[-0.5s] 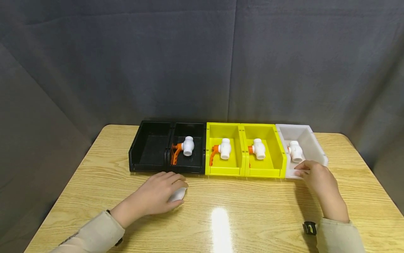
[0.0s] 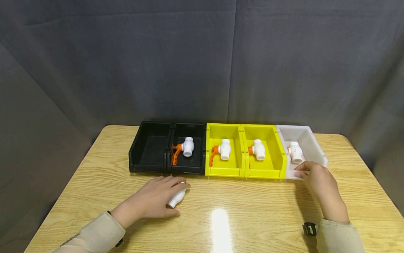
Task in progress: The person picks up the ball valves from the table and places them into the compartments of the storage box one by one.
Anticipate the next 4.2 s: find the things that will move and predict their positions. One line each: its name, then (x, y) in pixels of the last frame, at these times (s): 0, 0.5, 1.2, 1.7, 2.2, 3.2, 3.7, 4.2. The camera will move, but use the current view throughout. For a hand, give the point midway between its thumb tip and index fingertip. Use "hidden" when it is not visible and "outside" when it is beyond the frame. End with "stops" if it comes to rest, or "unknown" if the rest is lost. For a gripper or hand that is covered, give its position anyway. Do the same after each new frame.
white ball valve with orange handle: (174, 195) (174, 196) (174, 195) (171, 197) (166, 197) (153, 191) (150, 183) (147, 174)
left hand: (188, 195) (187, 194) (186, 195) (183, 195) (179, 195) (167, 187) (164, 181) (161, 172)

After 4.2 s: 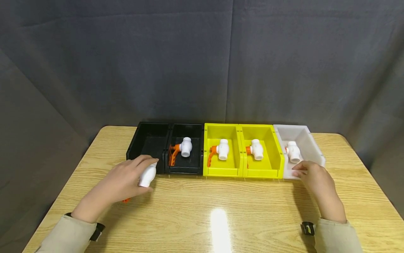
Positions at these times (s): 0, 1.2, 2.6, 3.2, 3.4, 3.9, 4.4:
white ball valve with orange handle: (145, 175) (148, 153) (150, 138) (154, 141) (154, 142) (156, 145) (158, 146)
left hand: (159, 172) (161, 152) (162, 136) (164, 139) (165, 141) (166, 144) (166, 145)

